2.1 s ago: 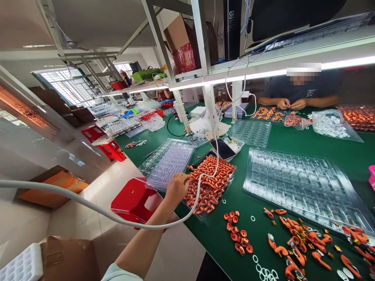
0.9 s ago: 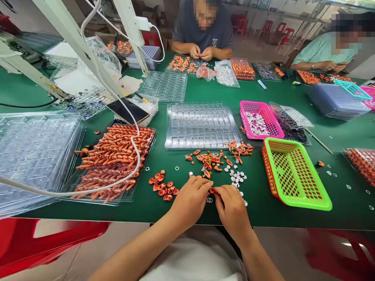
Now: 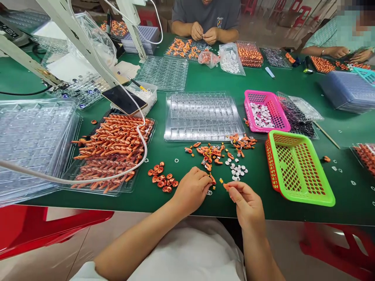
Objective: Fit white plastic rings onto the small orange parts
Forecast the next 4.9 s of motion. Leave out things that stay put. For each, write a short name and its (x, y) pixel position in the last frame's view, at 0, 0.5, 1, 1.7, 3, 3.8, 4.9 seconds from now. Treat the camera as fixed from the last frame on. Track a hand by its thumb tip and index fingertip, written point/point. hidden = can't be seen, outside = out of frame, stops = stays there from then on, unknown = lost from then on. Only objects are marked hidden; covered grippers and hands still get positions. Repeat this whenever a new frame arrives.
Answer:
orange earbud body with yellow flex tab: (226, 187) (226, 198) (226, 199) (226, 199) (222, 203) (220, 207) (220, 211)
left hand: (210, 182)/(213, 184) (221, 193)/(221, 192) (222, 201)/(226, 203) (223, 199)/(227, 202) (218, 199)/(223, 203) (216, 200)/(221, 205) (171, 177)/(177, 174)
right hand: (231, 188)/(228, 185) (232, 197)/(226, 197) (227, 202)/(224, 196) (229, 200)/(226, 204) (225, 198)/(223, 205) (222, 201)/(221, 209) (222, 205)/(222, 214)

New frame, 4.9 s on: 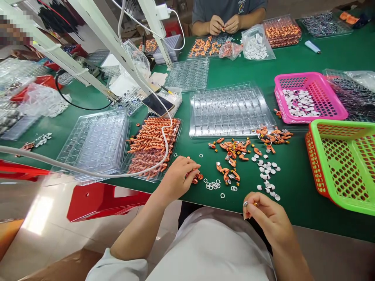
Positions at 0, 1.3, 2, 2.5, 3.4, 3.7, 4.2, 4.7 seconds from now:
orange earbud body with yellow flex tab: (247, 208) (246, 205) (249, 197) (248, 198) (293, 204) (294, 210) (292, 209) (288, 207)
round orange earbud cap: hidden (234, 190) (242, 194) (242, 196) (212, 179) (204, 174) stops
left hand: (197, 170)/(202, 167) (238, 195)/(245, 192) (244, 199)/(252, 193) (244, 201)/(252, 196) (224, 179)/(230, 171) (261, 188)/(264, 188) (260, 188)/(262, 192) (264, 193)/(269, 193)
right hand: (248, 202)/(248, 212) (249, 211)/(246, 210) (253, 198)/(252, 204) (253, 199)/(253, 207) (297, 203)/(294, 208) (301, 210)/(298, 214) (298, 210)/(294, 213) (294, 208)/(290, 213)

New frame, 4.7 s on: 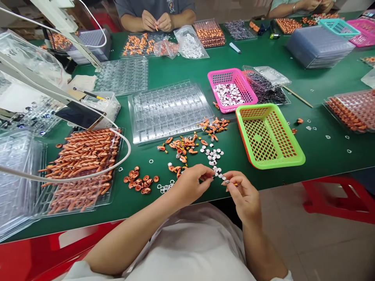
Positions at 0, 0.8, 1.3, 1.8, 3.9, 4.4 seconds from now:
orange earbud body with yellow flex tab: (226, 183) (193, 184) hidden hidden (194, 193) (197, 193)
small white plastic ring: (213, 176) (191, 179) hidden hidden (193, 193) (196, 193)
left hand: (210, 178)/(214, 177) (192, 180)/(193, 177) (191, 186)/(193, 176) (194, 190)/(195, 182) (195, 195)/(199, 192) (196, 196)/(199, 192)
right hand: (230, 182)/(228, 187) (200, 188)/(197, 192) unknown

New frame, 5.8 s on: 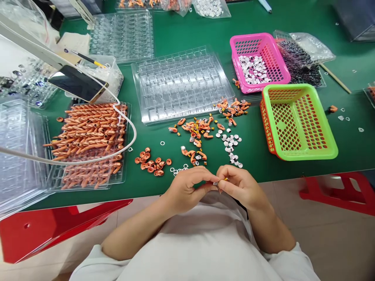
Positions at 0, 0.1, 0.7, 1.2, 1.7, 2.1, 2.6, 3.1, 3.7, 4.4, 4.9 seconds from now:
left hand: (214, 185)/(222, 183) (214, 184)/(223, 183) (213, 184)/(217, 176) (213, 183)/(217, 180) (214, 184)/(218, 180) (212, 185)/(217, 180) (213, 184)/(220, 181) (214, 183)/(222, 179) (213, 182)/(221, 180) (214, 181)/(216, 179) (211, 178)/(213, 182)
right hand: (218, 181)/(220, 186) (217, 182)/(220, 186) (218, 179)/(221, 185) (219, 181)/(221, 185) (220, 181)/(221, 187) (219, 180)/(221, 186) (220, 181)/(220, 184) (220, 180)/(220, 182) (217, 179)/(218, 180) (219, 180)/(217, 179) (216, 185)/(215, 177)

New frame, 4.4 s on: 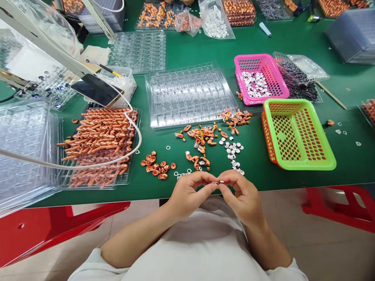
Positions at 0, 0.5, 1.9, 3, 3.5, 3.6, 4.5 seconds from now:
orange earbud body with yellow flex tab: (220, 183) (216, 184) (210, 191) (225, 182) (220, 180) stops
round orange earbud cap: (173, 166) (173, 166) hidden (218, 181) stops
small white plastic ring: (221, 182) hidden (209, 190) (224, 182) (219, 180) stops
left hand: (218, 185)/(219, 184) (214, 183)/(216, 187) (174, 164)/(175, 166) (218, 183)/(220, 177) stops
right hand: (222, 185)/(220, 184) (219, 190)/(218, 182) (213, 189)/(212, 193) (228, 182)/(228, 187) (223, 180)/(224, 184) stops

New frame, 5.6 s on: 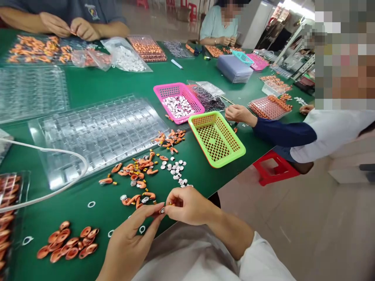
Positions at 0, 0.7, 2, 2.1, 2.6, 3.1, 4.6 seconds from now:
orange earbud body with yellow flex tab: (163, 210) (163, 209) (165, 210) (164, 210) (163, 210) (160, 219) (160, 216)
round orange earbud cap: (159, 212) (159, 211) (160, 213) (160, 213) (158, 214) (156, 222) (155, 218)
left hand: (161, 216)/(163, 208) (160, 217)/(159, 209) (162, 216)/(165, 209) (161, 215)/(165, 209) (161, 217)/(163, 209) (158, 223)/(163, 216) (158, 220)/(162, 211)
right hand: (165, 211)/(168, 212) (163, 210)/(167, 209) (165, 207)/(170, 212) (165, 208)/(170, 212) (163, 211)/(165, 212) (164, 219)/(161, 221) (163, 215)/(162, 218)

